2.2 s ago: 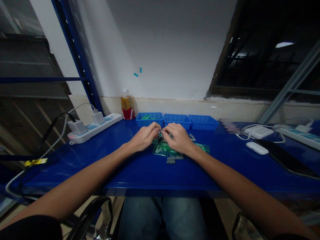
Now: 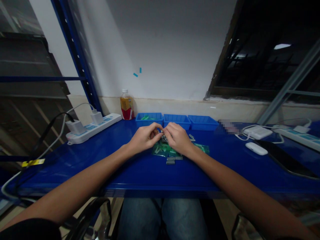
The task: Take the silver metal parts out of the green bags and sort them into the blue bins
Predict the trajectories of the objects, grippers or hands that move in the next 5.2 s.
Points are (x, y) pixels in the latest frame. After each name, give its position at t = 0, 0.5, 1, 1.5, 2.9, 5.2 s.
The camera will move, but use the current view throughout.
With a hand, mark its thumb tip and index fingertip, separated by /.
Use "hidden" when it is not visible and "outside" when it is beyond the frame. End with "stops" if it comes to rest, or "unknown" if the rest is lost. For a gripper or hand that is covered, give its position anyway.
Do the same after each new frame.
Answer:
left hand: (163, 135)/(163, 131) (160, 131)/(159, 133) (162, 134)/(162, 131) (160, 131)/(159, 135) (136, 135)/(135, 135) (163, 148)/(165, 141)
right hand: (164, 130)/(165, 136) (162, 133)/(161, 131) (164, 130)/(164, 135) (162, 133)/(161, 131) (193, 118)/(192, 120) (166, 129)/(166, 134)

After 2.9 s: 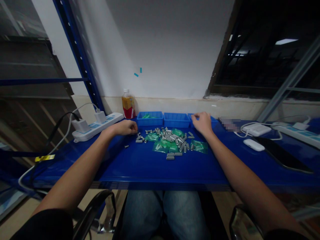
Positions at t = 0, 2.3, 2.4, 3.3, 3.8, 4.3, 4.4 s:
left hand: (138, 133)/(137, 132) (162, 144)/(165, 137) (164, 138)/(165, 132) (162, 127)/(161, 129) (163, 131)/(164, 126) (162, 127)/(159, 132) (162, 127)/(159, 132)
right hand: (192, 116)/(192, 118) (166, 126)/(165, 131) (167, 126)/(166, 130) (164, 129)/(163, 127) (166, 126)/(165, 130) (164, 129)/(161, 127) (165, 127)/(163, 127)

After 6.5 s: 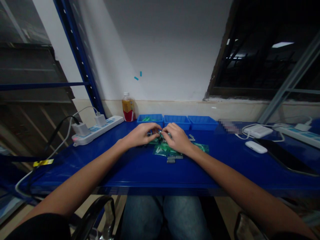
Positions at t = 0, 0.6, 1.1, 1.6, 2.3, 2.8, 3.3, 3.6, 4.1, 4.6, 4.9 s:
small silver metal part: hidden hidden hidden hidden hidden hidden (141, 139) (144, 132) (156, 132) (159, 131) (160, 130)
left hand: (159, 135)/(161, 131) (160, 132)/(157, 137) (161, 134)/(161, 132) (159, 129)/(160, 133) (161, 131)/(159, 133) (139, 138)/(136, 136) (138, 142)/(139, 140) (143, 133)/(142, 134) (155, 133)/(156, 132) (159, 135)/(158, 132) (159, 132)/(159, 133)
right hand: (162, 134)/(162, 136) (161, 133)/(160, 133) (163, 131)/(162, 135) (163, 132)/(161, 132) (162, 135)/(160, 130) (189, 116)/(189, 119) (203, 120)/(203, 121) (200, 121)/(201, 122) (166, 131)/(166, 125) (161, 132)/(160, 132) (160, 135)/(160, 130)

